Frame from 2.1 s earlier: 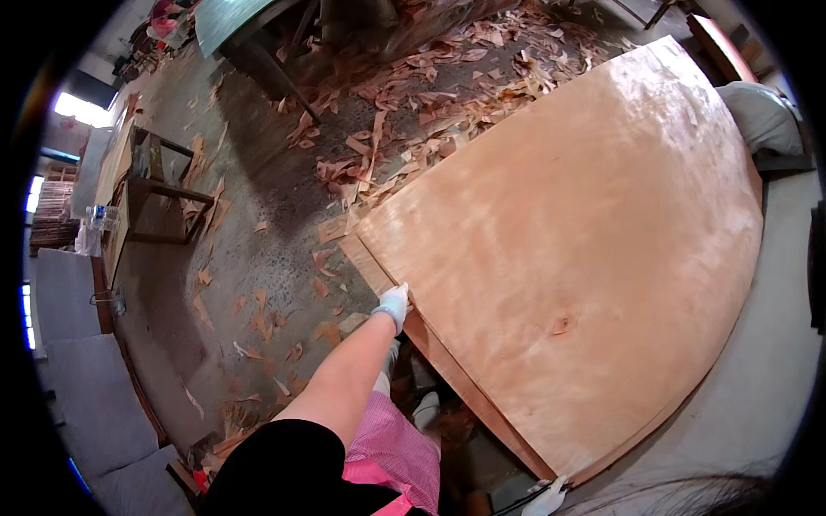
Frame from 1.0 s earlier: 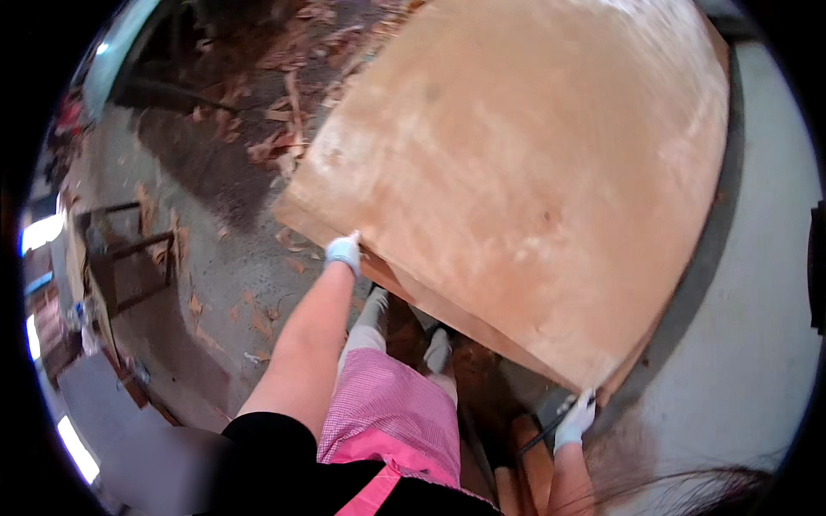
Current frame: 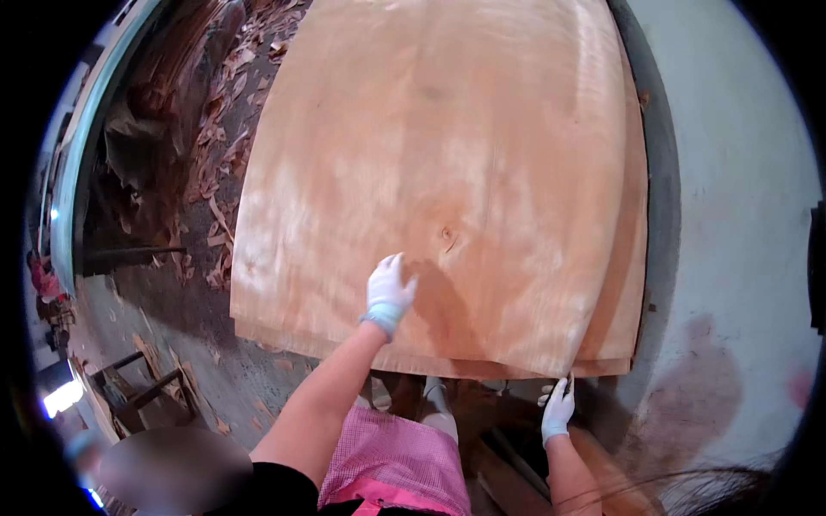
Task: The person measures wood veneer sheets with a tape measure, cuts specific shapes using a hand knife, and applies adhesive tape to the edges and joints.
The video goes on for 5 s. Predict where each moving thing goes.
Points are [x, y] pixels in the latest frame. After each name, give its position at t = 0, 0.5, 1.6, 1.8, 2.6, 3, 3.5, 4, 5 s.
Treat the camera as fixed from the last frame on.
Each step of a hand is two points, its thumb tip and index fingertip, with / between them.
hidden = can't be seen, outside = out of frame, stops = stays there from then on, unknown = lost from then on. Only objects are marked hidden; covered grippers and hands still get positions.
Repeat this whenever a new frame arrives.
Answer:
large veneer sheet: [439, 155] [451, 158] [441, 47] stops
long black and gold rod: hidden hidden [609, 125] [568, 58] [153, 66] [73, 115] [66, 149] [62, 150] [62, 172]
leaf-shaped veneer scrap with knot: [447, 237] [440, 229] [271, 390] [243, 409] [62, 204] stops
left hand: [411, 277]/[394, 255] [429, 256]/[430, 247] [267, 393]/[267, 393] [249, 408]/[247, 407] [179, 387]/[183, 387] [103, 316]/[106, 311] [84, 278]/[89, 285] [71, 243]/[75, 250] [81, 239]/[84, 242]
right hand: [564, 378]/[568, 369] [555, 383]/[558, 377] [562, 359]/[549, 366] [523, 315]/[509, 332] [185, 215]/[196, 234] [93, 190]/[98, 202] [83, 178]/[87, 184] [80, 127]/[80, 129] unknown

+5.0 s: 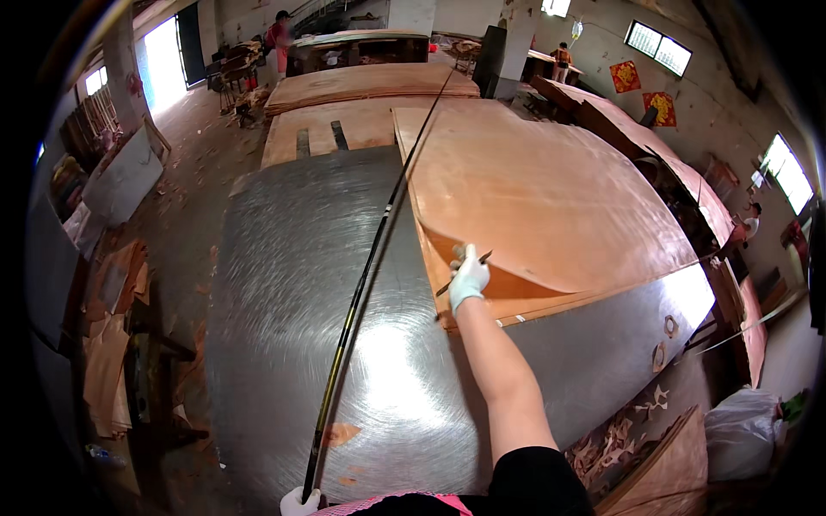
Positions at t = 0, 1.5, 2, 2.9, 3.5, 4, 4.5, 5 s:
large veneer sheet: [542, 200] [550, 212] [538, 205] [537, 213] [542, 226] [541, 301] [451, 347] [243, 325]
long black and gold rod: [377, 245] [394, 259] [373, 258] [364, 260] [380, 267] [440, 291] [358, 341] [319, 363]
small dark hand knife: [478, 262] [478, 295] [474, 291] [475, 299] [499, 355] [429, 480] [250, 473] outside
leaf-shaped veneer scrap with knot: hidden [544, 286] [544, 286] [544, 286] [573, 331] [538, 444] [361, 482] [357, 476]
left hand: [317, 491]/[316, 490] [320, 489]/[318, 493] [319, 487]/[318, 491] [317, 486]/[318, 491] [316, 483]/[315, 485] [308, 460]/[307, 471] [223, 467]/[217, 468] [219, 465]/[214, 458]
right hand: [473, 244]/[466, 249] [464, 297]/[473, 283] [455, 289]/[462, 287] [454, 298]/[465, 293] [496, 356]/[497, 356] [434, 488]/[437, 484] [251, 482]/[255, 476] outside/[350, 512]

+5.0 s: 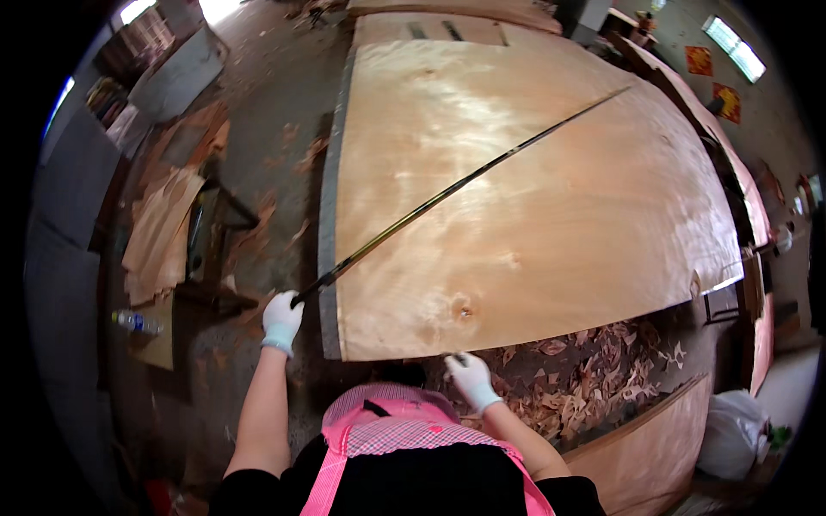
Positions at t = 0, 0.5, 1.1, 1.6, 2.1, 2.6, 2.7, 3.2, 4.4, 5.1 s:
long black and gold rod: [458, 184] [428, 197] [435, 194] stops
small dark hand knife: [458, 360] hidden hidden [380, 344] [372, 340] [365, 336] [368, 338] [447, 418] [509, 303] [489, 313]
veneer offcut with cut-out notches: [161, 226] [161, 226] [161, 226] [167, 227] [165, 229] [135, 197] [128, 184] [253, 117] [400, 239] [384, 258]
left hand: [302, 303]/[297, 296] [300, 308]/[297, 301] [188, 264]/[177, 264] [172, 247]/[173, 249] [187, 245]/[174, 242] [123, 204]/[123, 201] [117, 182]/[118, 176] [229, 110]/[239, 88] [377, 311]/[379, 301] [445, 323]/[430, 304]
right hand: [446, 357]/[444, 356] [480, 342]/[478, 348] [398, 330]/[404, 332] [368, 333]/[373, 333] [351, 330]/[360, 343] [351, 326]/[356, 332] [357, 328]/[356, 337] [439, 405]/[428, 411] [492, 305]/[494, 314] [491, 323]/[488, 309]

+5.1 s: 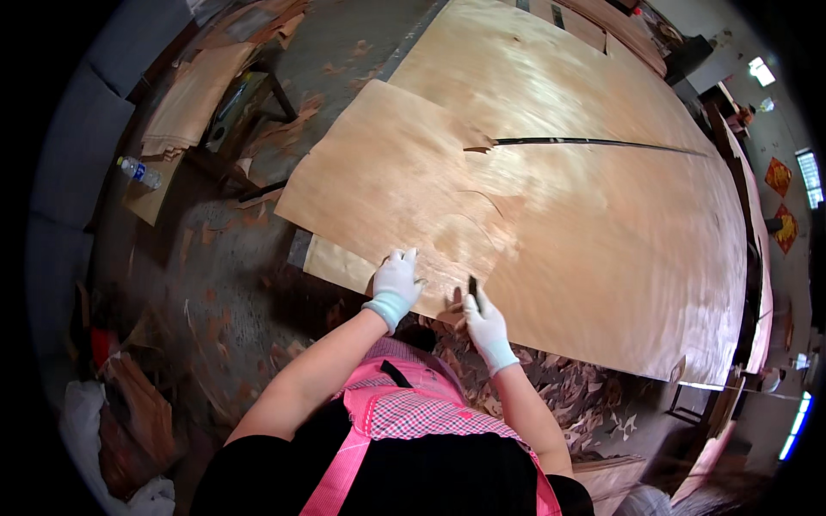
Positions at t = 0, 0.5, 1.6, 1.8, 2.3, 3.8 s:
small dark hand knife: [474, 292] hidden [477, 311] [490, 314] [449, 302] [451, 309]
veneer offcut with cut-out notches: [394, 187] [395, 191] [399, 198] [394, 195] [394, 189] [413, 194]
leaf-shaped veneer patch: hidden hidden hidden [455, 290] [436, 278] hidden
left hand: [425, 280]/[419, 255] [413, 272]/[407, 245] [440, 285]/[414, 249] [438, 283]/[411, 247] [427, 278]/[405, 245] [354, 245]/[366, 227]
right hand: [469, 303]/[474, 287] [439, 312]/[440, 276] [491, 337]/[486, 299] [499, 337]/[501, 300] [453, 305]/[450, 278] [462, 316]/[454, 287]

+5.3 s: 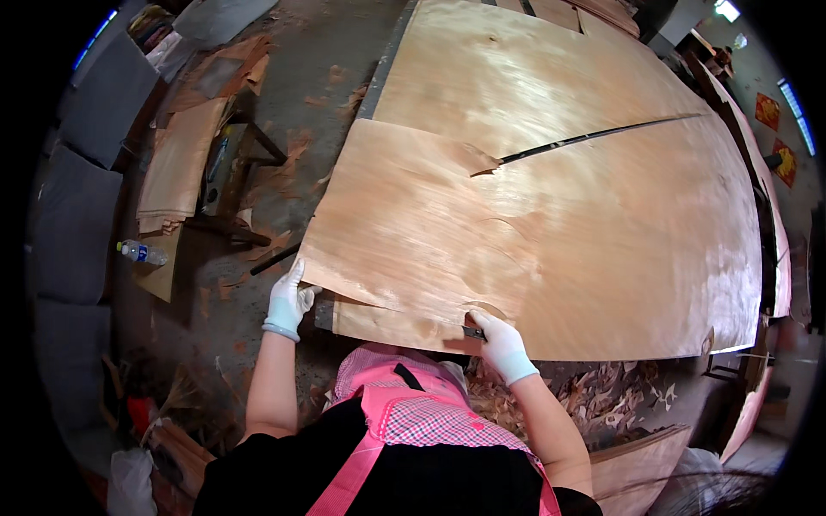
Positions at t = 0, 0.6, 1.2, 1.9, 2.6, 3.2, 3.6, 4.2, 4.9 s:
small dark hand knife: [475, 333] [466, 335] [472, 334] [748, 348] [662, 378] [615, 386] [546, 342] [545, 349] [505, 324]
veneer offcut with cut-out notches: [413, 219] [460, 108] [513, 103] stops
leaf-shaped veneer patch: hidden hidden [461, 315] [495, 332] [528, 347] [528, 347] [528, 347] [521, 345] [473, 325]
short white tape strip: hidden hidden hidden hidden [660, 357] [602, 370] [497, 362] [442, 322] [426, 302]
left hand: [306, 265]/[307, 261] [351, 42]/[376, 33] [411, 280]/[417, 282] [538, 316]/[539, 311] [647, 364]/[646, 344] [604, 369]/[595, 369] [491, 378]/[492, 376] [441, 339]/[444, 337] [427, 319]/[429, 316]
right hand: [484, 335]/[473, 312] [475, 336]/[469, 315] [479, 335]/[473, 309] [750, 338]/[746, 337] [655, 366]/[652, 371] [605, 381]/[598, 370] [537, 353]/[545, 329] [537, 352]/[537, 337] [488, 333]/[487, 337]

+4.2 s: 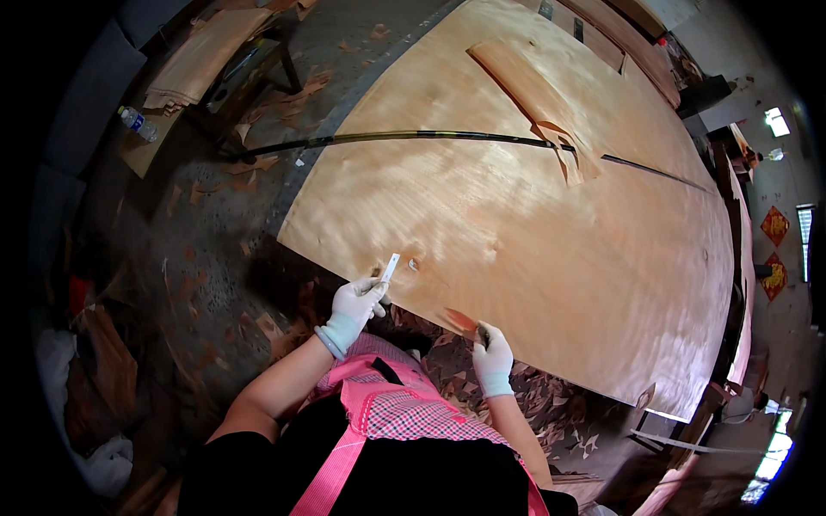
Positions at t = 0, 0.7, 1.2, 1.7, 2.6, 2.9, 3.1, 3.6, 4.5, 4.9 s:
small dark hand knife: [483, 337] [451, 296] [447, 304] [455, 278] [450, 274] [451, 275] [458, 278] [456, 279] [451, 272] [449, 271]
leaf-shaped veneer patch: [461, 320] [419, 281] [417, 282] [418, 270] stops
short white tape strip: [390, 268] [382, 245] [385, 228] [327, 211] [398, 232] [400, 231] [390, 230] [400, 245] [398, 235] [395, 242]
leaf-shaped veneer scrap with knot: [413, 264] [413, 264] [400, 257] [319, 306] hidden hidden hidden hidden hidden hidden
left hand: [383, 285]/[387, 285] [376, 262]/[380, 261] [391, 259]/[383, 243] [332, 243]/[323, 227] [384, 258]/[386, 244] [396, 258]/[389, 242] [390, 263]/[384, 241] [404, 269]/[401, 257] [385, 256]/[389, 245] [397, 261]/[390, 247]
right hand: [474, 337]/[479, 323] [431, 298]/[429, 302] [430, 305]/[430, 308] [436, 280]/[436, 288] [434, 276]/[436, 286] [435, 277]/[438, 286] [441, 280]/[441, 288] [440, 279]/[435, 284] stops

